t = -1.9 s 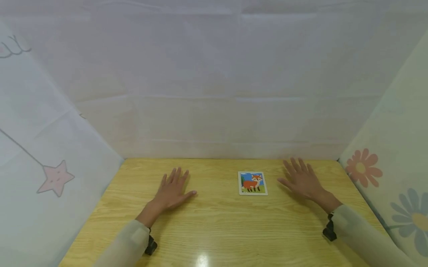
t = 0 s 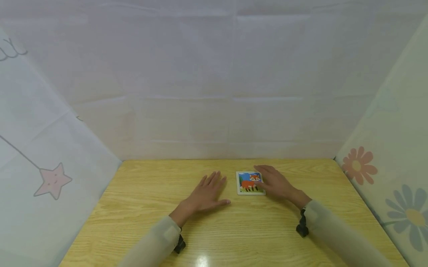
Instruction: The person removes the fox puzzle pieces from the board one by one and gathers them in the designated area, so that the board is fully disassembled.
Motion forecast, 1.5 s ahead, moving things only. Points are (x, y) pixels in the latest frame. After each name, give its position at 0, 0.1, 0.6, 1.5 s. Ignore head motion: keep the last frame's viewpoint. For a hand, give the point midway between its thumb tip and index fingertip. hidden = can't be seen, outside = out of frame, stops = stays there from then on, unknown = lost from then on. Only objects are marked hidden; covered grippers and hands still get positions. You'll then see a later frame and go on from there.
right hand: (250, 175) (249, 175) (245, 173) (241, 173)

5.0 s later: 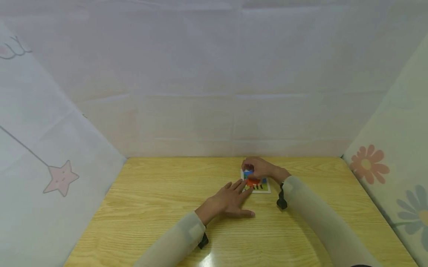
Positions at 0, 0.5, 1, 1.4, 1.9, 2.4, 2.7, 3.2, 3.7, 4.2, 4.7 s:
blue and green corner puzzle piece: (247, 174) (247, 173) (246, 174) (246, 173) (248, 172) (253, 170) (260, 169) (269, 170) (278, 171) (286, 175) (288, 176)
right hand: (240, 174) (240, 174) (240, 173) (240, 172) (241, 170) (247, 168) (254, 167) (263, 168) (272, 169) (280, 172) (282, 174)

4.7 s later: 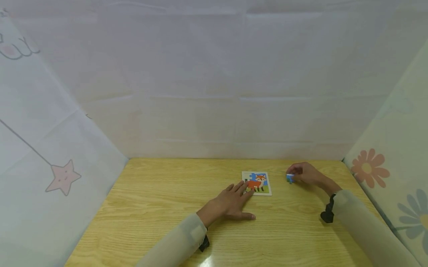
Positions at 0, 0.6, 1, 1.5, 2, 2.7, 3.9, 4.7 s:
right hand: (283, 176) (284, 176) (283, 176) (283, 175) (273, 171) (257, 172) (248, 175) (248, 176)

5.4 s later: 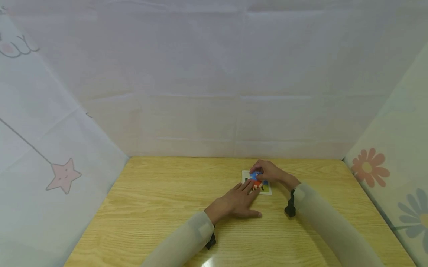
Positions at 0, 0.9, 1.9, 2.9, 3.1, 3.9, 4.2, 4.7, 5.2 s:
blue sky edge puzzle piece: (255, 176) (254, 175) (255, 172) (265, 168) (269, 168) (283, 171) (289, 172) (295, 173) (299, 175)
right hand: (248, 175) (248, 174) (250, 171) (260, 167) (263, 167) (277, 170) (282, 170) (289, 172) (293, 174)

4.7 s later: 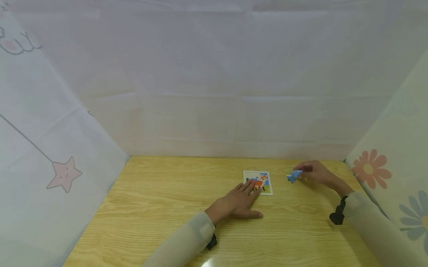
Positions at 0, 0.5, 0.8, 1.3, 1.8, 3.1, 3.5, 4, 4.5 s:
right hand: (290, 172) (294, 175) (294, 177) (295, 177) (295, 177) (267, 172) (262, 174) (259, 176) (258, 178)

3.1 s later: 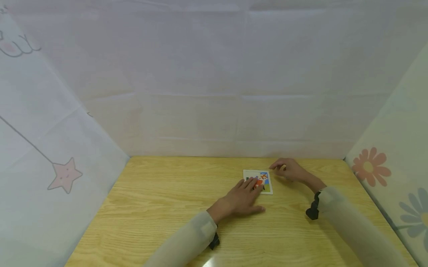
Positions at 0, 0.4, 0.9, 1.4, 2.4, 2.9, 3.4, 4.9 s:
right hand: (267, 171) (261, 173) (258, 175) (258, 177) (257, 177) (258, 177) (258, 174) (263, 172)

